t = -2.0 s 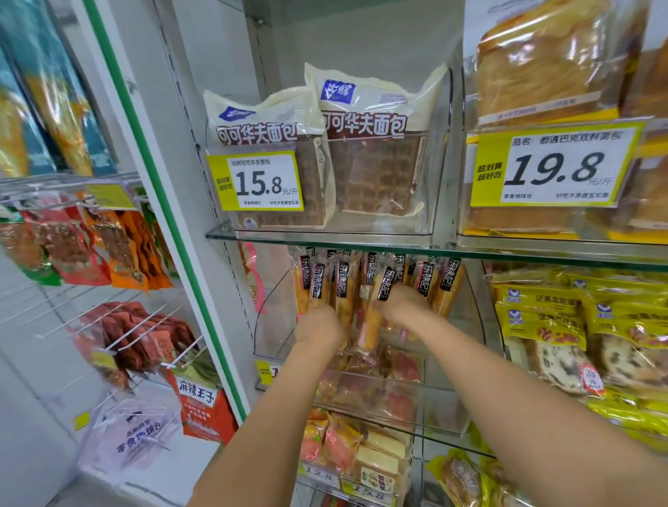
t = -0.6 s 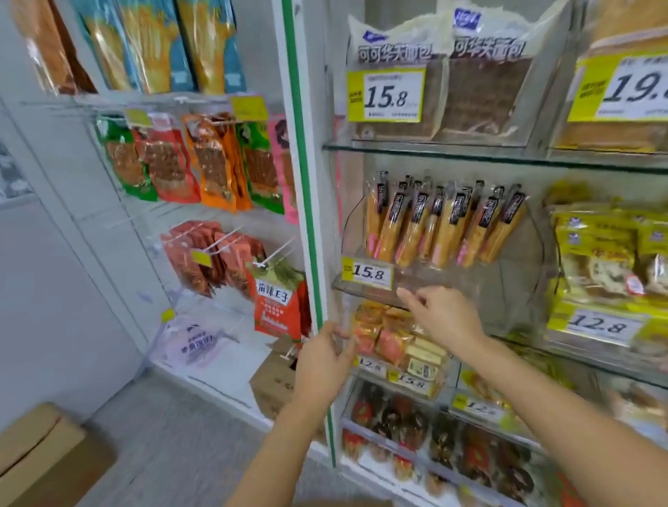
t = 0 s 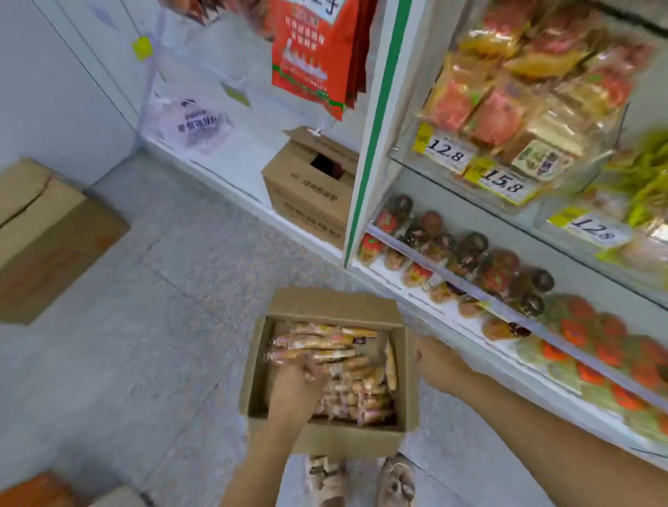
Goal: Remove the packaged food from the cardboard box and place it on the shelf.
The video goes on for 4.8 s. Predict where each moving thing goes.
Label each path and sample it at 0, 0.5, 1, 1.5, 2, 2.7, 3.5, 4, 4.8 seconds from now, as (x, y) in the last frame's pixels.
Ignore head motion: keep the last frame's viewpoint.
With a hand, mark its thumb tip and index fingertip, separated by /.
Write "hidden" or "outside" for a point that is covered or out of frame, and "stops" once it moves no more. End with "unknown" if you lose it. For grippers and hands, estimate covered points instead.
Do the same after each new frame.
wrapped bread stick: hidden (351, 363) (351, 363) (348, 366) (347, 329) (471, 209) hidden outside outside
wrapped bread stick: hidden (372, 373) (373, 380) (381, 363) (413, 339) (609, 296) hidden outside outside
left hand: (321, 369)/(316, 381) (344, 392)/(329, 373) (334, 368)/(337, 361) (342, 372)/(336, 370) (345, 354)/(334, 343) (465, 247)/(446, 257) unknown
right hand: (423, 355)/(422, 360) (392, 378)/(385, 354) (367, 368)/(381, 361) (383, 372)/(378, 371) (420, 344)/(400, 338) (584, 277)/(527, 291) unknown

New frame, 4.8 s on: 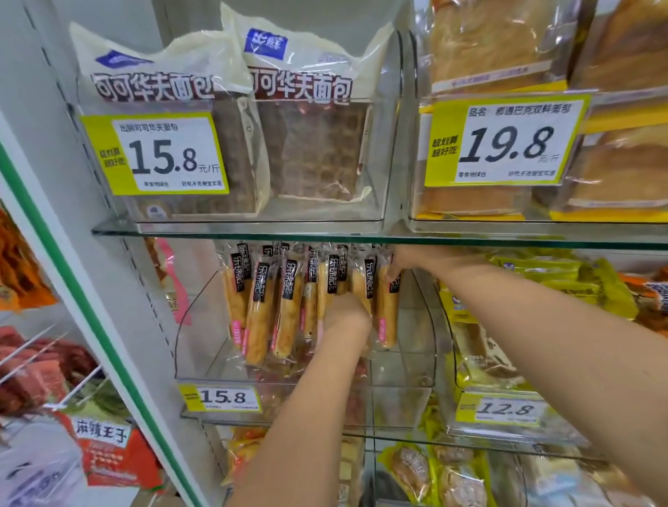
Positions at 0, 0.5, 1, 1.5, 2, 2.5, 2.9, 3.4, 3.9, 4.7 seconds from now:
wrapped bread stick: (365, 291) (365, 291) (367, 318) stops
left hand: (357, 332)/(352, 321) (352, 334)/(347, 320) (346, 345)/(335, 305) outside outside outside outside outside outside outside
right hand: (383, 281)/(387, 255) (387, 280)/(386, 259) (374, 284)/(379, 260) outside outside outside outside outside outside outside

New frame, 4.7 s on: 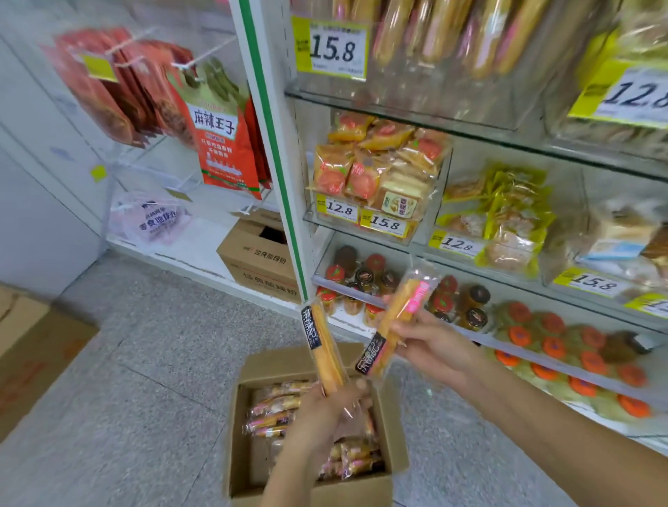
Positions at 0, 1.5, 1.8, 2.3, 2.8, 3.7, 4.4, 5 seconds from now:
wrapped bread stick: (327, 361) outside outside (424, 15) (418, 21) (426, 15) stops
wrapped bread stick: (395, 324) outside outside outside outside (474, 6) stops
wrapped bread stick: hidden hidden hidden hidden hidden hidden (289, 423) (315, 435)
left hand: (370, 389)/(365, 391) outside outside outside (422, 17)/(406, 10) (282, 269)/(276, 276) (271, 439)/(268, 450) (303, 443)/(304, 436)
right hand: (388, 327)/(377, 304) outside outside outside outside (334, 206)/(357, 235) (348, 409)/(346, 405) (362, 463)/(347, 441)

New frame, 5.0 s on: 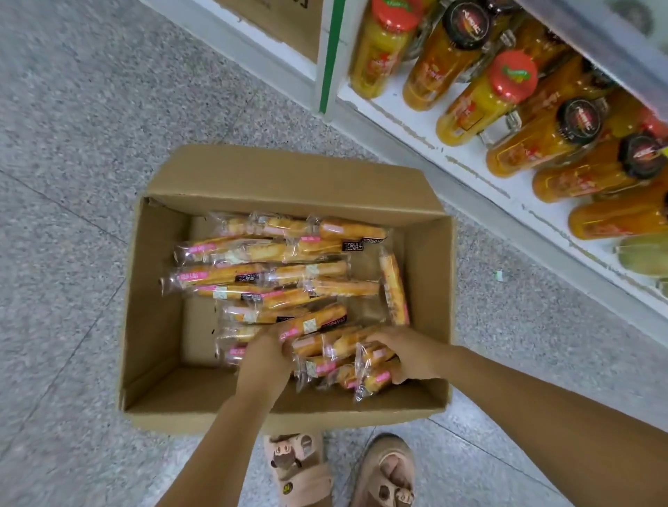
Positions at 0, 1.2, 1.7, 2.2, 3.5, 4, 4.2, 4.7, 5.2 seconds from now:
wrapped bread stick: (311, 323) (324, 287) hidden hidden hidden hidden hidden hidden hidden
wrapped bread stick: (353, 343) (608, 261) hidden hidden hidden hidden hidden hidden hidden
left hand: (287, 336)/(290, 319) (360, 333)/(358, 362) unknown
right hand: (392, 383)/(366, 338) outside/(623, 183) unknown

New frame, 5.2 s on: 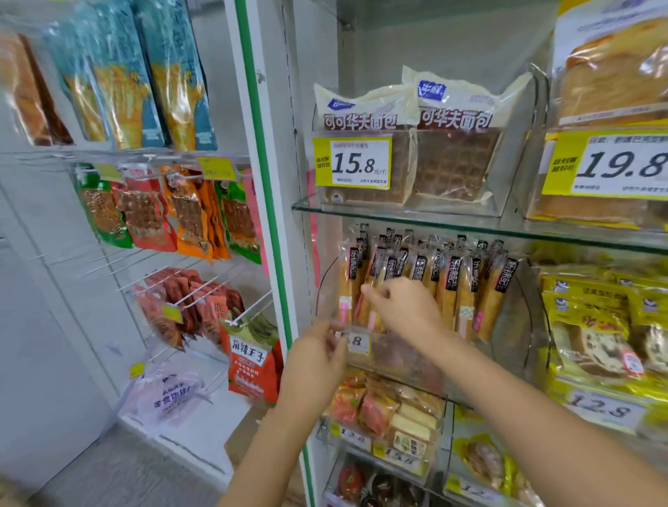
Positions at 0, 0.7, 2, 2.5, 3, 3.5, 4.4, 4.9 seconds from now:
wrapped bread stick: hidden hidden outside outside outside outside (402, 427) (448, 284)
wrapped bread stick: hidden hidden outside outside outside outside (475, 423) (498, 292)
left hand: (347, 332)/(348, 325) outside outside outside outside outside (414, 468)/(410, 451) (471, 293)/(450, 305)
right hand: (363, 283)/(380, 314) outside outside outside outside outside (468, 406)/(468, 400) (490, 258)/(518, 254)

